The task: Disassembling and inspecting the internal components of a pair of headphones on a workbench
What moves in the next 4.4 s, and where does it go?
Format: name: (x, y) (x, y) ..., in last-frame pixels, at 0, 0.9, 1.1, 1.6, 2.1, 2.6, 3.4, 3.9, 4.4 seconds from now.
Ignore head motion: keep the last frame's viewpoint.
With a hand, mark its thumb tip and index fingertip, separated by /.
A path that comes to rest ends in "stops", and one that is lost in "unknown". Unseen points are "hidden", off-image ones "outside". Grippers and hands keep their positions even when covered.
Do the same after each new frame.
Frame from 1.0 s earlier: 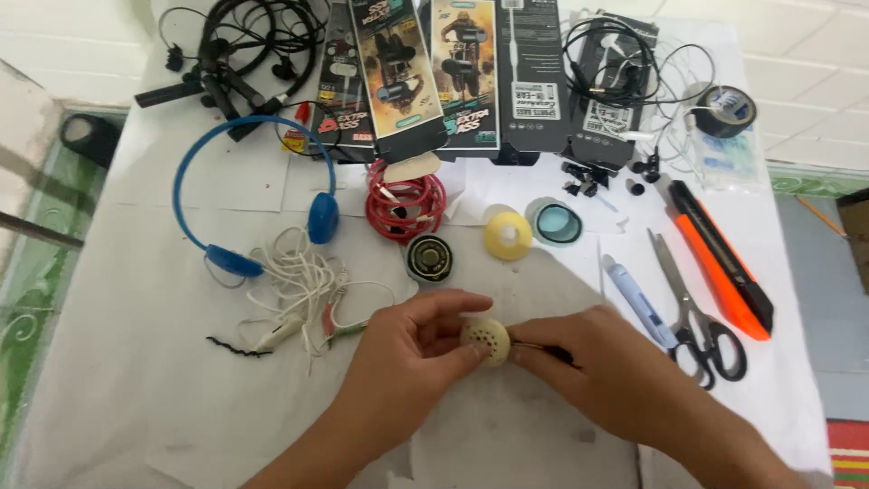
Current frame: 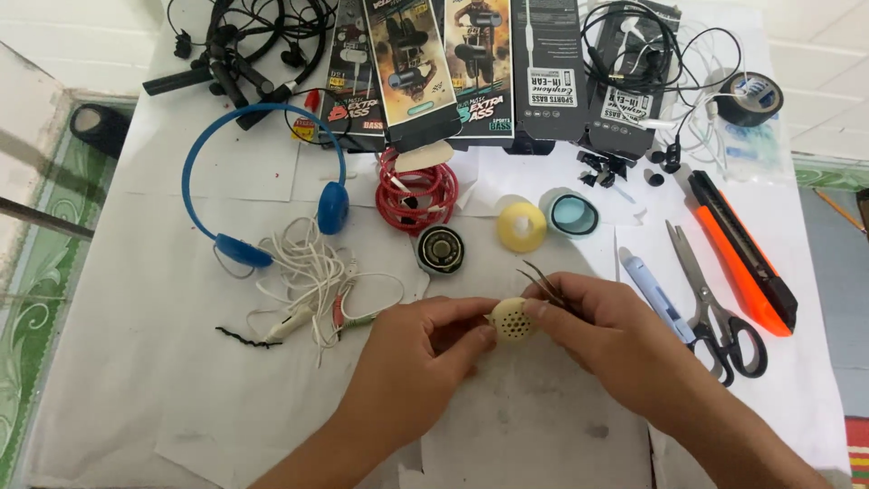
round cream headphone speaker driver: (511, 319) (501, 326) (496, 329) (507, 331) (508, 333) (509, 337) stops
black curved tweezers: (551, 291) (550, 312) (550, 311) (546, 308) (539, 308) (554, 310) stops
left hand: (492, 331)/(507, 305) (485, 339)/(500, 310) (486, 346)/(501, 333) (496, 350)/(497, 336) (495, 346)/(496, 337) (507, 358)/(507, 312) (514, 369)/(503, 321) stops
right hand: (526, 305)/(523, 325) (522, 321)/(503, 332) (527, 327)/(502, 309) (528, 326)/(522, 317) (525, 327)/(528, 321) (558, 333)/(518, 328) (554, 330)/(529, 345) (530, 332)/(531, 344) (532, 334)/(528, 344)

